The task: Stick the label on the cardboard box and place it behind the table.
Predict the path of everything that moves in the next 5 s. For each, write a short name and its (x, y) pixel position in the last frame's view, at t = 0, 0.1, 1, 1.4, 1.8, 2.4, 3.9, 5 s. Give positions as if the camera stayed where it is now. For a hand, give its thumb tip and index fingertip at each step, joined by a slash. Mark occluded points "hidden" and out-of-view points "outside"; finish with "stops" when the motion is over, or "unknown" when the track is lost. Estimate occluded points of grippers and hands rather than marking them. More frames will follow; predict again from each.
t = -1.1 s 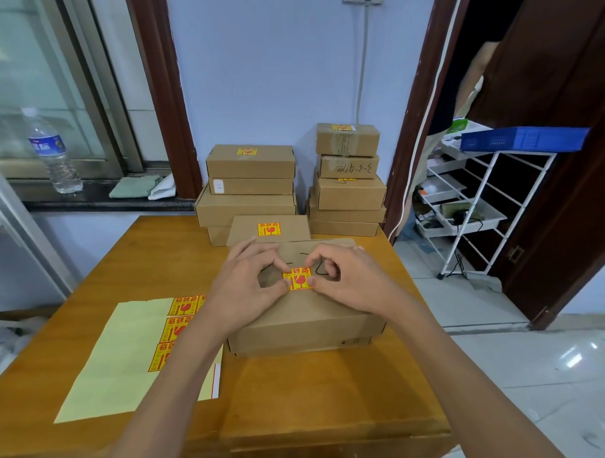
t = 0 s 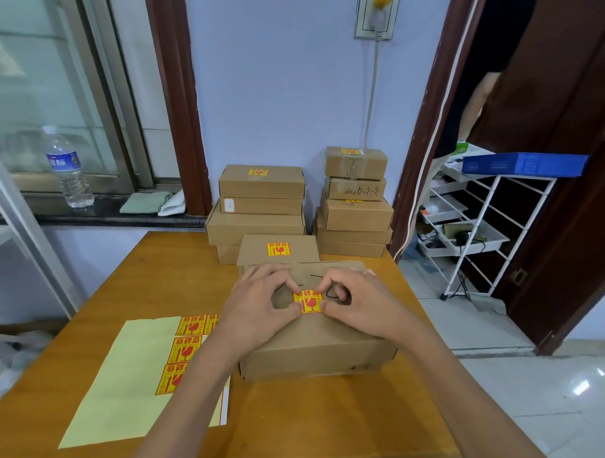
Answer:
cardboard box marked 3-2: (314, 318) (312, 318) (313, 319) (314, 319) (313, 317) (315, 315) (164, 239) (156, 252)
cardboard box marked 4-4: (317, 373) (317, 373) (317, 373) (317, 373) (317, 373) (317, 373) (317, 373) (306, 325)
yellow and red fragile label: (308, 301) (306, 301) (296, 289) (299, 290) (305, 296) (167, 233) stops
left hand: (301, 304)/(298, 294) (300, 304)/(297, 295) (309, 305)/(301, 297) (302, 307)/(301, 289) (299, 309)/(298, 296) (290, 371)/(252, 284) (133, 256)/(116, 237) (273, 385)/(243, 295)
right hand: (318, 303)/(321, 297) (316, 303)/(320, 297) (307, 301)/(311, 290) (317, 300)/(319, 291) (316, 302)/(323, 297) (370, 311)/(383, 276) (188, 268)/(187, 250) (322, 317)/(346, 280)

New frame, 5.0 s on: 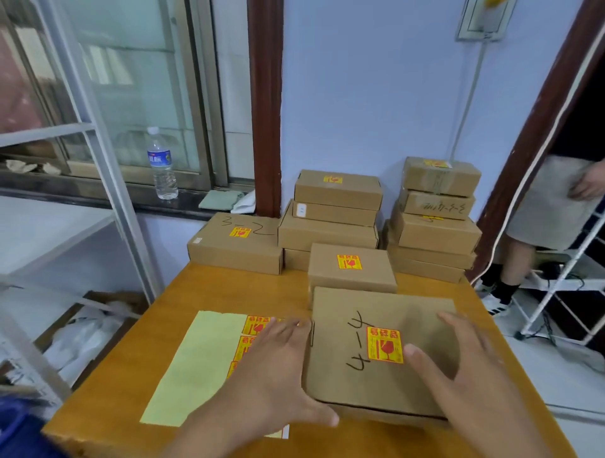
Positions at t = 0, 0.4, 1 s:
cardboard box marked 4-4: (383, 351) (236, 226) (217, 218)
left hand: (346, 413)/(316, 307) (190, 254)/(189, 209) (188, 227)/(184, 215)
right hand: (404, 348)/(431, 308) (246, 278)/(283, 216) (229, 239)/(249, 214)

